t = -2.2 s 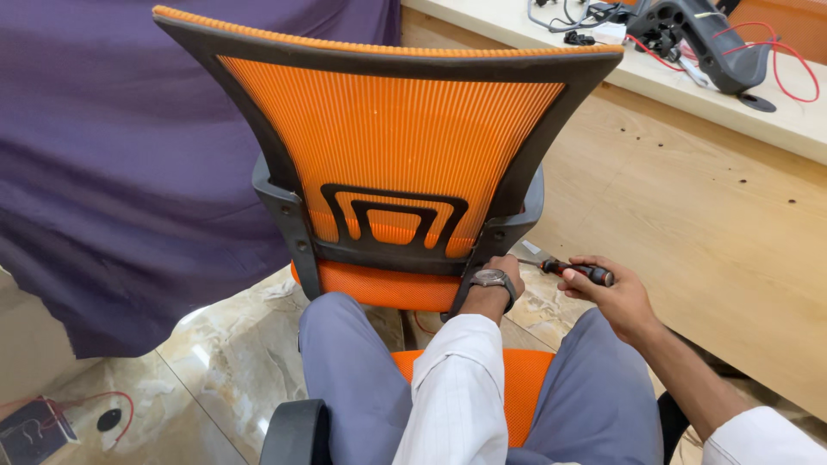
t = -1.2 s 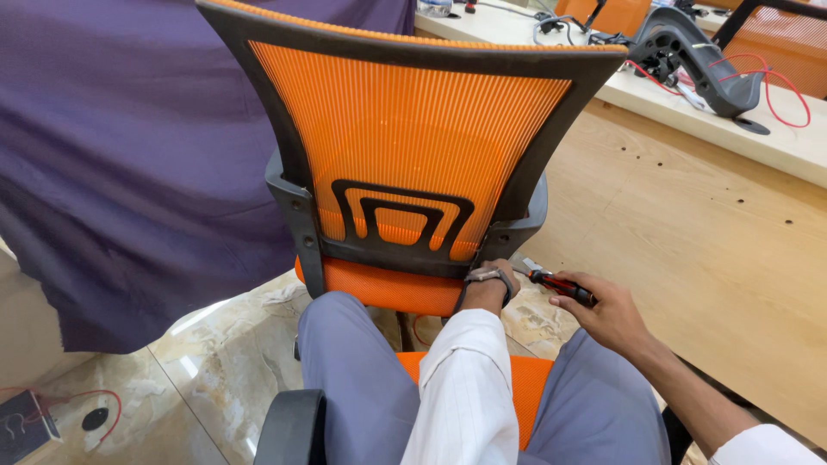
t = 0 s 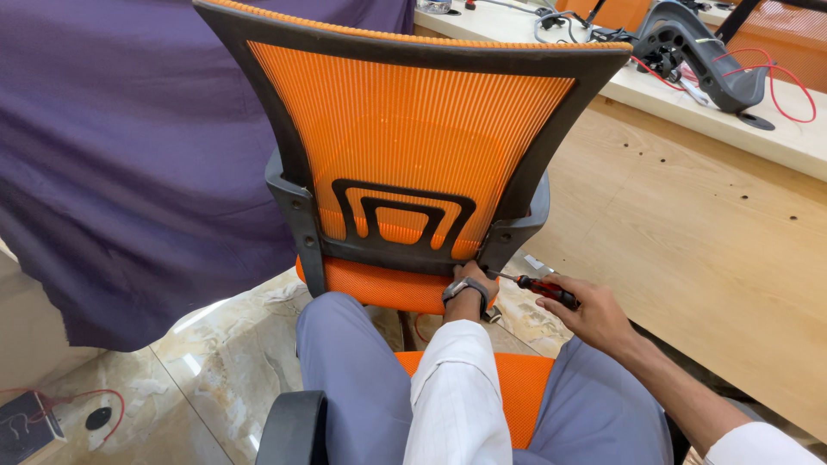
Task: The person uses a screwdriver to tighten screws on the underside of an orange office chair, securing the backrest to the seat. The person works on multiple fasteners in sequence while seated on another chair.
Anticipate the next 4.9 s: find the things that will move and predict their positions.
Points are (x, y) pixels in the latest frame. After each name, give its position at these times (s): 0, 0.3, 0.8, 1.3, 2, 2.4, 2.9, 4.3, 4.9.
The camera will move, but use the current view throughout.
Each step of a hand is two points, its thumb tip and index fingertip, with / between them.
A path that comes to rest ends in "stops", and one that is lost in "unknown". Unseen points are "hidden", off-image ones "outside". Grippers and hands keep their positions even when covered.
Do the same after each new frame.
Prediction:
red and black screwdriver: (538, 287) (539, 279) (559, 268) (559, 263) (559, 271) (550, 267) (550, 270) (562, 261) (561, 260)
orange mesh-back office chair: (406, 178) (408, 181) (423, 183) stops
left hand: (497, 281)/(477, 267) (497, 283)/(480, 267) (545, 287)/(534, 270) (563, 280)/(550, 263) (566, 280)/(562, 264) (550, 280)/(550, 261) (554, 283)/(536, 264) (564, 279)/(554, 259) (563, 265)/(558, 255)
right hand: (540, 302)/(545, 277) (543, 295)/(548, 271) (561, 258)/(577, 262) (575, 271)/(568, 250) (563, 276)/(561, 261) (556, 275)/(552, 259) (562, 278)/(556, 253) (570, 274)/(572, 254) (580, 265)/(581, 248)

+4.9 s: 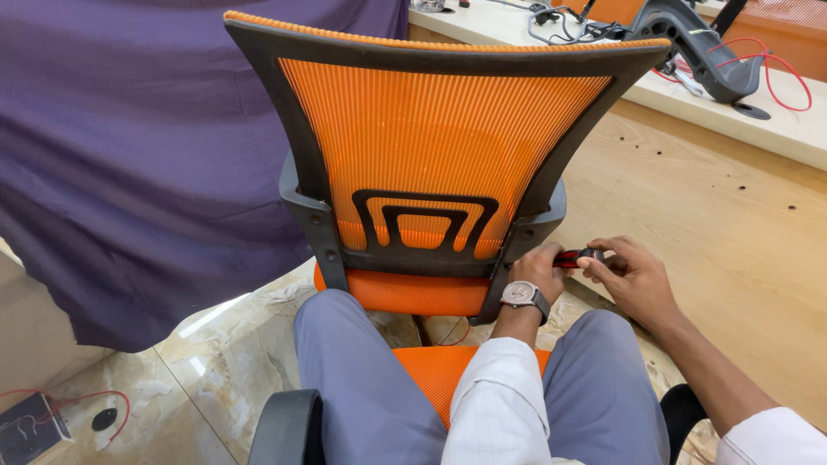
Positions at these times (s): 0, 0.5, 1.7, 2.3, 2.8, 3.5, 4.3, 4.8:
red and black screwdriver: (566, 260) (570, 271) (563, 271) (562, 285) (557, 276) (557, 277) (561, 271) (565, 267)
left hand: (568, 265)/(563, 256) (572, 279)/(571, 263) (568, 285)/(558, 266) (564, 295)/(550, 279) (551, 285)/(549, 274) (551, 286)/(549, 275) (563, 284)/(551, 266) (566, 279)/(559, 261)
right hand: (585, 264)/(586, 248) (587, 282)/(585, 260) (590, 283)/(581, 253) (572, 303)/(560, 282) (574, 294)/(570, 268) (575, 298)/(573, 270) (574, 286)/(566, 268) (583, 275)/(571, 257)

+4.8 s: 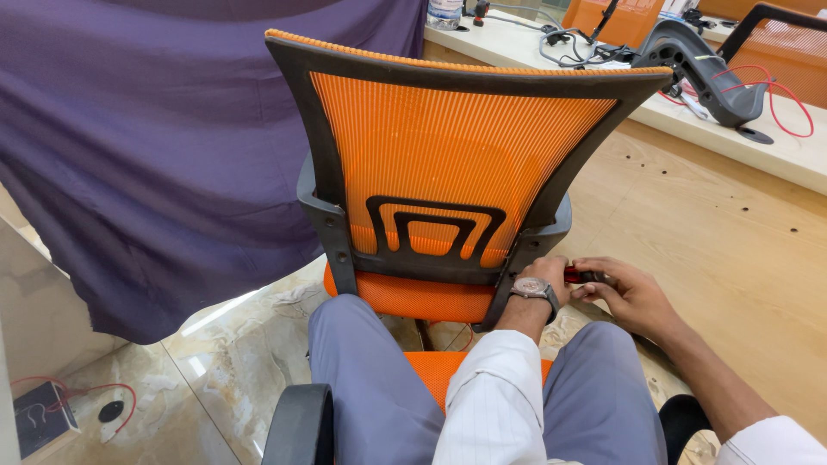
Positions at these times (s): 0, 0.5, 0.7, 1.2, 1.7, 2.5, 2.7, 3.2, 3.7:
red and black screwdriver: (571, 275) (569, 272) (568, 272) (562, 266) (577, 280) (561, 278) (566, 278) (582, 280) (577, 296)
orange mesh-back office chair: (445, 191) (445, 191) (445, 191) (445, 191) (451, 190) (455, 191) (455, 192) (468, 196) (456, 190)
left hand: (571, 287)/(565, 269) (569, 287)/(561, 269) (570, 287)/(562, 269) (550, 275)/(542, 253) (513, 264)/(493, 236) (506, 255)/(448, 212) (507, 256)/(449, 212) (511, 264)/(468, 212) (504, 258)/(465, 221)
right hand: (589, 284)/(577, 266) (587, 284)/(576, 263) (585, 284)/(587, 263) (580, 266)/(583, 249) (590, 226)/(602, 234) (530, 231)/(567, 231) (529, 233)/(570, 221) (539, 234)/(573, 218) (532, 242)/(564, 223)

